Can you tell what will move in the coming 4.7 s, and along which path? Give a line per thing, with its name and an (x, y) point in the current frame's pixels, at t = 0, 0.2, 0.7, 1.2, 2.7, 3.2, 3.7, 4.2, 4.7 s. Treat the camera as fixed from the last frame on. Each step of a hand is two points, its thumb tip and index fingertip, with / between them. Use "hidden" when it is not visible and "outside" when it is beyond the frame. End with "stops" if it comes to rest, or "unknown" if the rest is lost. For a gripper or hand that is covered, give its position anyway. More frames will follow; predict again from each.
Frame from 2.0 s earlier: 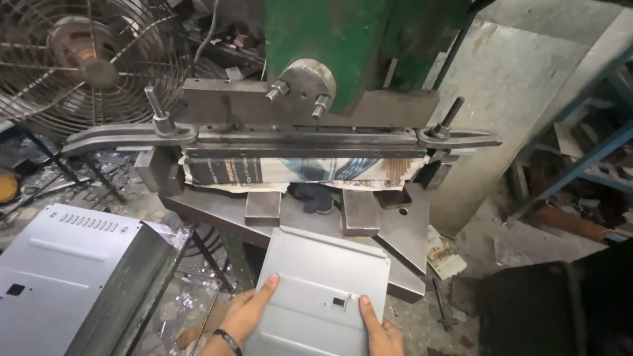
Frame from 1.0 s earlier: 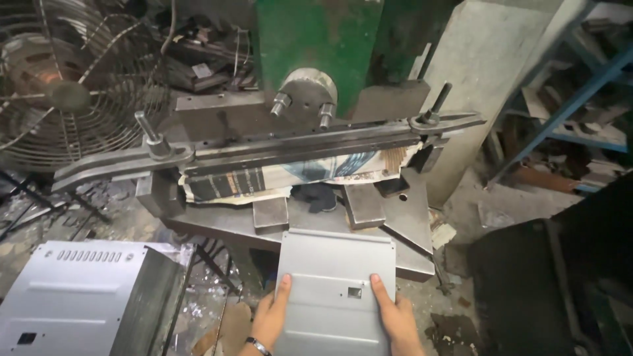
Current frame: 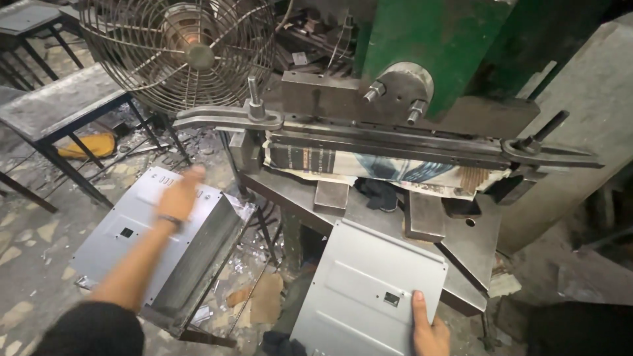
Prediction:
grey sheet metal panel: (368, 297) (373, 293) (376, 289) (390, 334) stops
grey louvered metal panel: (140, 232) (147, 233) (148, 279) hidden (402, 209) (348, 273) (372, 234) (406, 206) (408, 210)
left hand: (194, 180)/(192, 186) (150, 229)/(117, 224) (122, 284)/(94, 292) unknown
right hand: (419, 294)/(416, 306) (424, 297)/(420, 309) (423, 297)/(420, 306) (396, 291)/(383, 285) (457, 192)/(454, 195) (464, 232)/(417, 235) (415, 251)/(404, 241) (458, 221)/(441, 215) (457, 223)/(441, 219)

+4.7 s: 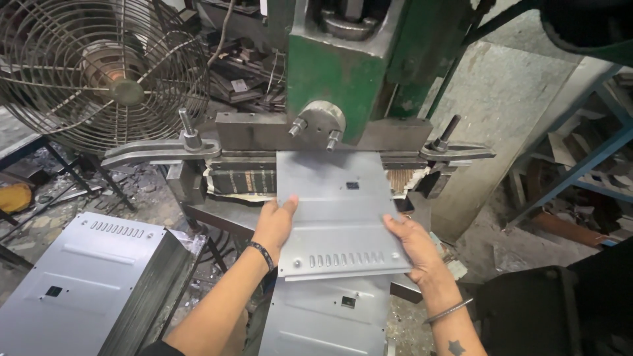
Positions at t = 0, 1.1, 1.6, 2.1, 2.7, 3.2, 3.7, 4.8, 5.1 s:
grey louvered metal panel: (338, 212) (321, 313) stops
grey louvered metal panel: (79, 283) (72, 309) (141, 298) (284, 275) (334, 214) (337, 208) (340, 209) (319, 235) (336, 207)
left hand: (294, 197)/(300, 197) (46, 318)/(32, 315) unknown
right hand: (387, 217)/(375, 216) (410, 293)/(400, 294) (389, 283)/(378, 284) (328, 296)/(325, 268) (382, 209)/(372, 213) (381, 203)/(376, 206) (381, 203)/(377, 205) (364, 238)/(354, 232) (382, 209)/(371, 209)

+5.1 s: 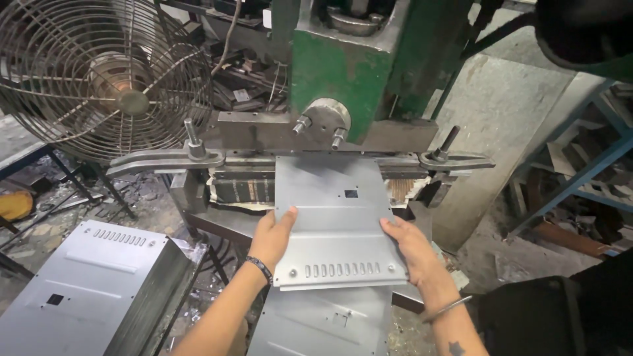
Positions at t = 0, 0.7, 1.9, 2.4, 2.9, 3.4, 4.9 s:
grey louvered metal panel: (336, 220) (337, 222) (329, 316) stops
grey louvered metal panel: (81, 293) (81, 293) (79, 313) (179, 307) (333, 299) (335, 220) (316, 262)
left hand: (294, 209)/(295, 209) (295, 210)/(298, 212) (48, 306)/(44, 298) unknown
right hand: (383, 221)/(371, 221) (383, 219)/(372, 219) (443, 305)/(435, 308) (415, 283)/(405, 283) (383, 286)/(374, 276) (378, 195)/(375, 205) (397, 225)/(374, 250)

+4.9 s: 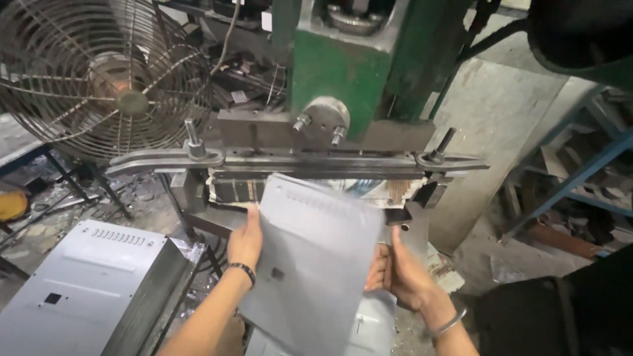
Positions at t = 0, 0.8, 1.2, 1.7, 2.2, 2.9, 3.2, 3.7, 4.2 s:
grey louvered metal panel: (312, 267) (331, 220) (332, 221) (332, 225) (330, 273) (324, 315) (326, 316) (323, 319) (328, 316)
left hand: (263, 209)/(263, 226) (285, 208)/(275, 215) (284, 205)/(288, 212) (285, 207)/(285, 209) (275, 259)/(271, 243) (286, 281)/(278, 279) (285, 278)/(279, 287) (283, 294)/(285, 294) (289, 292)/(279, 296)
right hand: (392, 229)/(370, 254) (375, 233)/(365, 233) (376, 228)/(366, 231) (377, 229)/(370, 230) (396, 285)/(392, 285) (375, 301)/(377, 303) (373, 288)/(370, 300) (373, 301)/(369, 311) (379, 294)/(379, 315)

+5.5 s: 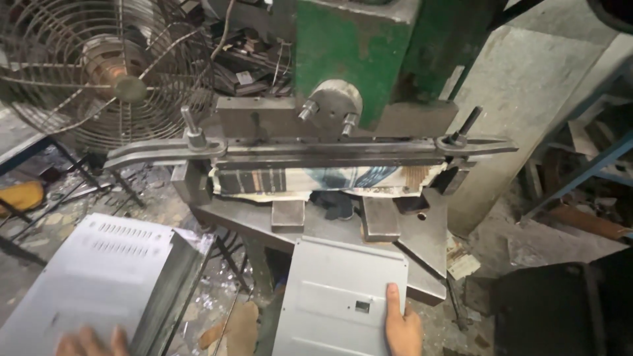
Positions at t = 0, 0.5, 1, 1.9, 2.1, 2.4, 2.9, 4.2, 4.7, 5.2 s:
grey louvered metal panel: hidden hidden (286, 270) (347, 208) (348, 205) (346, 206) (349, 207) (338, 205) stops
right hand: (392, 286)/(392, 300) (390, 283)/(410, 288) (358, 271)/(344, 267) (384, 179)/(389, 183) (383, 177)/(384, 184) (382, 176)/(381, 183) (384, 178)/(382, 184) (384, 227)/(372, 224) (392, 216)/(383, 216) (391, 221)/(379, 218)

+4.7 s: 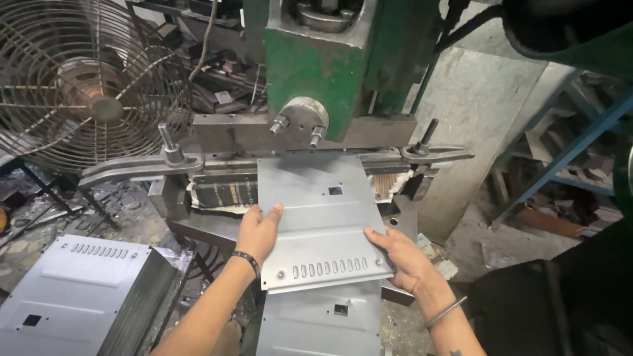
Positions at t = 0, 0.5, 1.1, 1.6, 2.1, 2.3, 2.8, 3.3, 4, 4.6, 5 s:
grey louvered metal panel: (321, 220) (318, 222) (315, 316) stops
grey louvered metal panel: (61, 311) (61, 311) (61, 311) (61, 311) (62, 316) (62, 317) (63, 321) (88, 314) (190, 314) (315, 218) (318, 220)
left hand: (278, 204)/(272, 211) (277, 206)/(272, 209) (268, 295)/(255, 283) (275, 269)/(266, 275) unknown
right hand: (367, 229)/(359, 230) (367, 233)/(356, 231) (385, 310)/(395, 308) (367, 299)/(377, 298) (416, 316)/(412, 313) (397, 305)/(392, 303) (403, 313)/(397, 310) (332, 308)/(322, 313) (231, 316)/(233, 307) (365, 202)/(355, 211) (367, 203)/(357, 211)

